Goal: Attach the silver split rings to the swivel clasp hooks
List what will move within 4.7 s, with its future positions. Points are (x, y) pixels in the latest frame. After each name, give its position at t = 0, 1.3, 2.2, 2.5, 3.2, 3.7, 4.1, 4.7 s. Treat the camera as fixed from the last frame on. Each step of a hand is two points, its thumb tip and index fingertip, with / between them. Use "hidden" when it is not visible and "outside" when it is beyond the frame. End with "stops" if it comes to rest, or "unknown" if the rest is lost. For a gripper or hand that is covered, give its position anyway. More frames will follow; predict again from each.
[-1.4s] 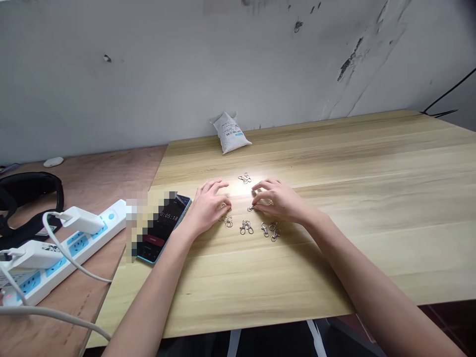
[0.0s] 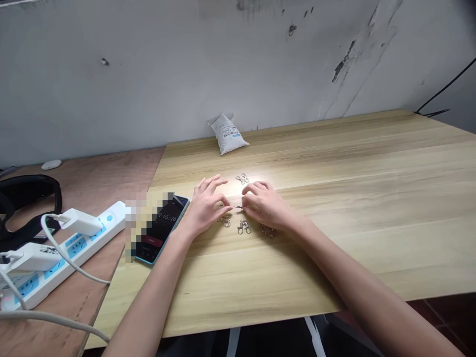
silver swivel clasp hook: (240, 207) (239, 205) (237, 204) (239, 201) (240, 200) (241, 197) (243, 194) (266, 206)
silver split ring: (231, 206) (236, 205) (234, 205) (233, 202) (234, 200) (237, 198) (238, 200) (222, 206)
left hand: (231, 207)/(227, 207) (236, 207)/(234, 208) (233, 206)/(234, 207) (231, 201)/(232, 204) (232, 199)/(232, 205) (235, 199)/(236, 201) (234, 204)/(234, 200) (223, 206)/(223, 207)
right hand: (245, 205)/(247, 209) (244, 203)/(243, 207) (242, 201)/(242, 205) (244, 199)/(244, 203) (245, 200)/(246, 203) (246, 196)/(247, 199) (247, 194)/(246, 196) (269, 202)/(269, 202)

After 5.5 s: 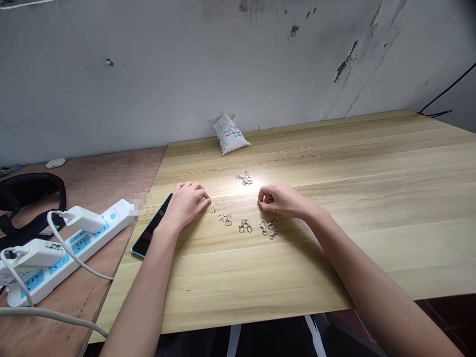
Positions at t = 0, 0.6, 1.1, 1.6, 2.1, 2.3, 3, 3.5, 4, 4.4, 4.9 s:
silver swivel clasp hook: (260, 204) (255, 204) (243, 199) (238, 197) (238, 200) (238, 200) (236, 201) (243, 192) (249, 180) stops
silver swivel clasp hook: hidden hidden hidden hidden hidden hidden hidden hidden (273, 212) (266, 210) (234, 204)
silver split ring: (210, 200) (215, 196) (224, 194) (236, 201) (237, 201) (237, 201) (235, 201) (242, 189) hidden hidden hidden
silver split ring: (213, 209) (213, 209) (213, 209) (213, 209) (213, 209) (213, 209) (213, 209) (213, 209) (217, 206) (229, 199) (232, 202)
left hand: (210, 198)/(208, 202) (214, 195)/(215, 199) (224, 194)/(225, 194) (235, 203)/(234, 204) (237, 203)/(236, 204) (237, 202)/(237, 203) (235, 201)/(233, 202) (216, 198)/(217, 193) (218, 205)/(219, 209) (225, 202)/(233, 202) (232, 204)/(237, 205)
right hand: (265, 205)/(263, 207) (259, 201)/(257, 204) (247, 198)/(245, 200) (242, 196)/(241, 197) (240, 201)/(237, 190) (238, 201)/(235, 197) (237, 201)/(234, 202) (245, 195)/(246, 200) (278, 208)/(276, 211) (272, 206)/(274, 214) (236, 205)/(236, 208)

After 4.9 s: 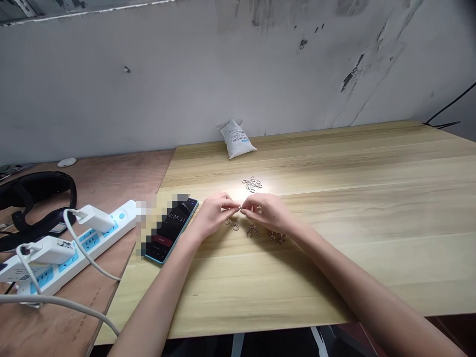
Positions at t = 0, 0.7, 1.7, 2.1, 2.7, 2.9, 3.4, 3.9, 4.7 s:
silver swivel clasp hook: (242, 208) (247, 204) (244, 204) (241, 205) (242, 203) (243, 209) (257, 193) (253, 192) (253, 192)
silver swivel clasp hook: (254, 232) (254, 232) (254, 232) (254, 232) (254, 232) (254, 232) (254, 232) (254, 232) (252, 216)
silver split ring: (239, 206) (236, 203) (241, 205) (240, 205) (240, 202) (239, 208) (254, 193) hidden hidden
silver split ring: hidden hidden hidden hidden hidden hidden hidden (258, 218) (276, 217)
left hand: (240, 208)/(245, 209) (235, 204)/(235, 206) (239, 207)/(238, 208) (240, 204)/(240, 206) (238, 202)/(238, 204) (236, 206)/(235, 213) (235, 214)/(234, 210) (241, 217)/(241, 220) (262, 215)/(260, 217)
right hand: (244, 209)/(243, 212) (249, 206)/(246, 208) (247, 207)/(247, 205) (243, 207)/(240, 209) (244, 206)/(245, 209) (247, 208)/(250, 216) (259, 192)/(256, 196) (258, 232)/(267, 239) (283, 220)/(283, 223)

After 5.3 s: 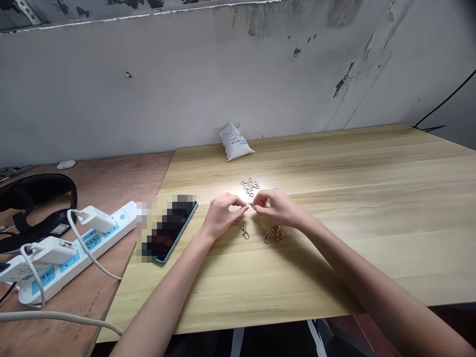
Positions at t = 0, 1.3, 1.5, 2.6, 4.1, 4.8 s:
right hand: (257, 208)/(257, 211) (256, 202)/(255, 204) (254, 203)/(254, 205) (252, 204)/(252, 205) (254, 204)/(254, 206) (245, 210)/(246, 205)

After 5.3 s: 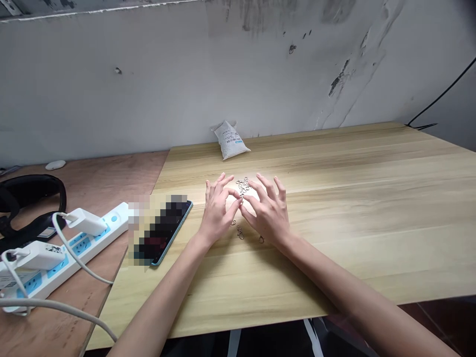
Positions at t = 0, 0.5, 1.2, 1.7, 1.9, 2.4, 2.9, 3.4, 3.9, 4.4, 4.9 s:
silver swivel clasp hook: (242, 201) (246, 201) (241, 205) (244, 206) (248, 198) (248, 191) (248, 191) hidden hidden hidden hidden
silver swivel clasp hook: (240, 234) (240, 234) (240, 234) (240, 234) (240, 234) (239, 228) (243, 225) (241, 220) (242, 220) (241, 206) (241, 207)
silver split ring: hidden hidden (225, 220) (225, 220) (225, 220) (231, 218) (234, 213) (237, 209) (232, 203) (235, 204) (235, 207)
left hand: (239, 200)/(240, 200) (244, 201)/(243, 201) (241, 206)/(241, 205) (239, 205)/(244, 207) (233, 205)/(236, 201) (234, 223)/(235, 222) (236, 214)/(236, 215) (238, 210)/(238, 213) (230, 202)/(233, 204) (234, 205)/(235, 206) (234, 207)/(233, 207)
right hand: (243, 203)/(242, 201) (243, 201)/(240, 204) (245, 208)/(236, 208) (245, 210)/(245, 218) (252, 200)/(252, 204) (238, 230)/(246, 226) (247, 222)/(248, 226) (244, 217)/(247, 223) (246, 216)/(247, 221) (246, 205)/(246, 207) (247, 206)/(247, 208)

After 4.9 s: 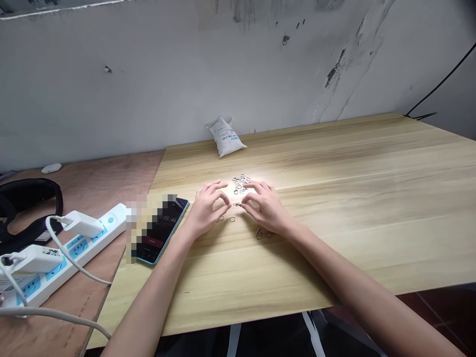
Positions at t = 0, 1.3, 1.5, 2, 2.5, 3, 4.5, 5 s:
silver swivel clasp hook: (237, 204) (238, 203) (236, 205) (237, 204) (236, 205) (243, 195) stops
silver swivel clasp hook: (259, 234) (259, 234) (259, 234) (259, 234) (259, 234) (259, 234) (243, 218) (242, 208)
silver split ring: (231, 205) (234, 206) (234, 205) (237, 204) (235, 205) (240, 195) hidden hidden
silver split ring: hidden hidden hidden hidden hidden (231, 219) (233, 208) (234, 210)
right hand: (243, 204)/(243, 205) (243, 201)/(244, 204) (243, 204)/(244, 204) (240, 205)/(238, 207) (242, 204)/(241, 208) (250, 194)/(247, 194) (249, 214)/(252, 220) (249, 205)/(251, 210)

